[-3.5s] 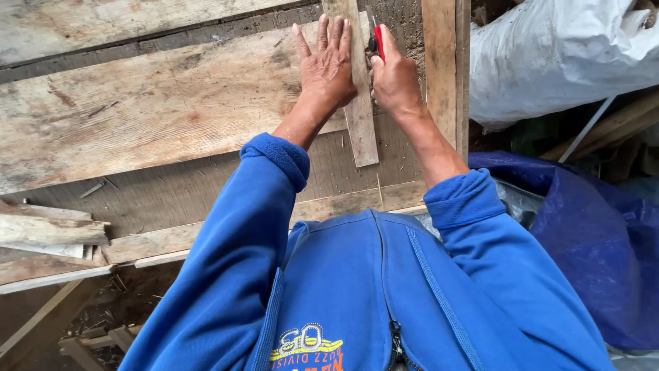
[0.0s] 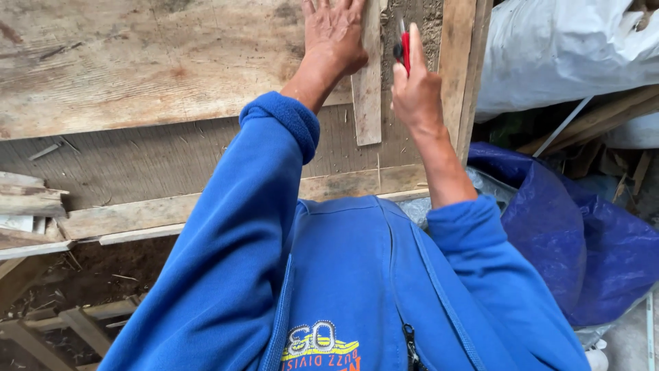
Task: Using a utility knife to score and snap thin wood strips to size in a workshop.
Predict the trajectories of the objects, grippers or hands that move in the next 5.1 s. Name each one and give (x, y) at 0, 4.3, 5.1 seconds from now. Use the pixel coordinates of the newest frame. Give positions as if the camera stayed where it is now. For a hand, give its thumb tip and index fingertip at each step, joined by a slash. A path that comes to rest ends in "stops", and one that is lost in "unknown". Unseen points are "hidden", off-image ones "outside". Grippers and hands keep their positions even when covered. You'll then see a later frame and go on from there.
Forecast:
red utility knife: (404, 49) (387, 107) (384, 107)
right hand: (400, 62)/(418, 26) (388, 120)/(396, 89) (386, 128)/(395, 97)

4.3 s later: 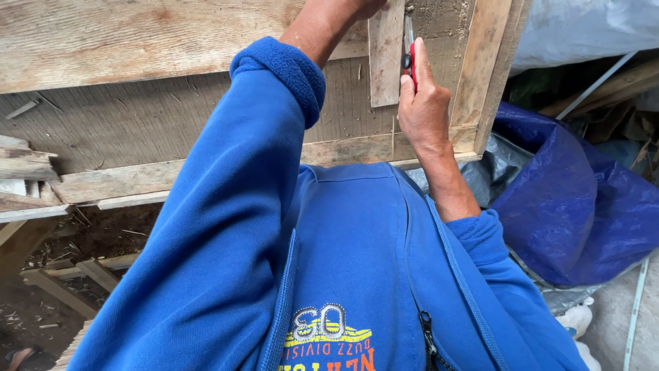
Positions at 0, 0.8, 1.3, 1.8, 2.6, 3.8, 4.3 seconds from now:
red utility knife: (410, 62) (406, 62) (405, 76) (436, 75) (471, 2) outside (483, 24)
narrow pale wood strip: (386, 43) (386, 43) outside outside outside stops
wide thin wood sheet with a notched end: (160, 33) (160, 33) (160, 33) outside (177, 45) (197, 28) (189, 12)
right hand: (410, 78)/(422, 40) (407, 88)/(420, 50) (385, 96)/(409, 71) (411, 86)/(416, 87) (431, 20)/(446, 23) (440, 3)/(447, 10) (462, 39)/(463, 31)

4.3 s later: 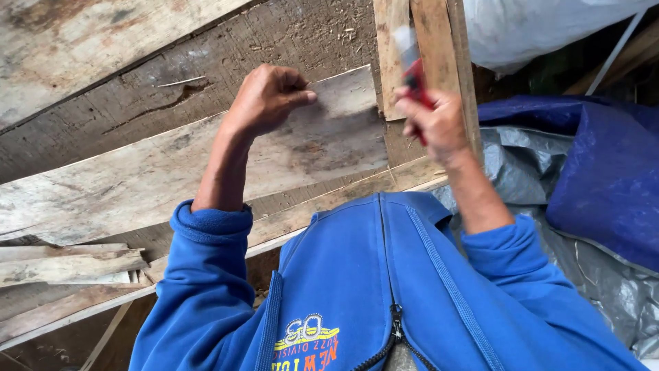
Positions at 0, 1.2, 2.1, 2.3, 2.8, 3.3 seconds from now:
red utility knife: (415, 82) (376, 80) (360, 106) stops
wide thin wood sheet with a notched end: (191, 165) (189, 145) (182, 144) (187, 147) stops
left hand: (319, 97)/(304, 106) (296, 75)/(278, 84) (341, 84)/(312, 50) (341, 84)/(315, 51) (337, 81)/(318, 52) (335, 81)/(319, 60)
right hand: (402, 98)/(401, 91) (361, 102)/(364, 99) (369, 124)/(366, 95) (368, 125)/(361, 96) (365, 121)/(359, 92) (368, 118)/(360, 91)

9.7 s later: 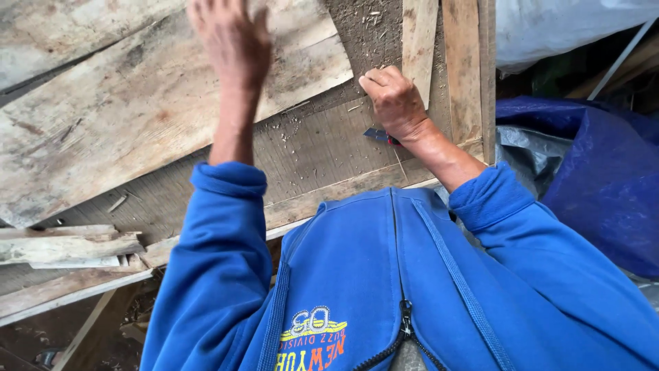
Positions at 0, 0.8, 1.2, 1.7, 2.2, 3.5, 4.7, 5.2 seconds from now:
narrow pale wood strip: (419, 39) (419, 39) (419, 39) (315, 80) (204, 206) stops
wide thin wood sheet with a notched end: (170, 93) (148, 104) (148, 104) (148, 104) (148, 104) (157, 103) (211, 58) (223, 60)
left hand: (275, 13)/outside (364, 83)/(359, 60) (368, 85)/(363, 82) (270, 177)/(263, 172) (193, 204)/(173, 213) (169, 159)/(171, 176) (205, 129)/(213, 140) (211, 127)/(218, 146)
right hand: (376, 83)/(368, 87) (451, 47)/(453, 26) (402, 88)/(430, 50) (355, 127)/(354, 123) (333, 113)/(335, 100) (396, 75)/(401, 69) (442, 58)/(451, 43) (443, 58)/(454, 46)

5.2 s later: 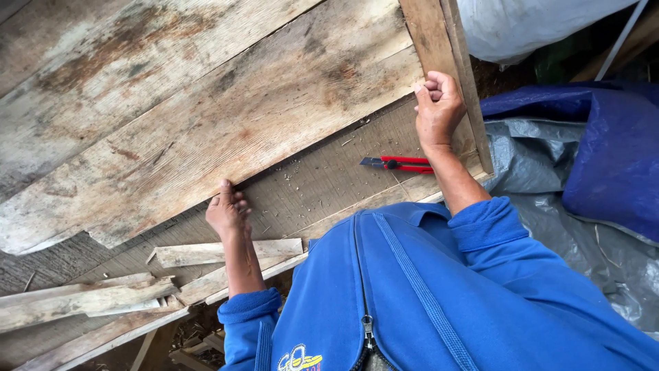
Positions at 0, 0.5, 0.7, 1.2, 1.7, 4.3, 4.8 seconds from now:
red utility knife: (399, 164) (399, 164) (399, 164) (394, 169) (444, 121) (439, 111) (436, 80)
wide thin wood sheet with a notched end: (221, 129) (231, 128) (244, 124) (264, 127) stops
left hand: (221, 181)/(229, 197) (373, 63)/(340, 20) (381, 56)/(347, 11) (399, 113)/(389, 57) (311, 51)/(274, 24) unknown
right hand: (420, 87)/(429, 75) (421, 88)/(427, 77) (422, 91)/(429, 80) (404, 176)/(404, 163) (444, 131)/(442, 124) (445, 130)/(444, 101) (444, 99)/(441, 66)

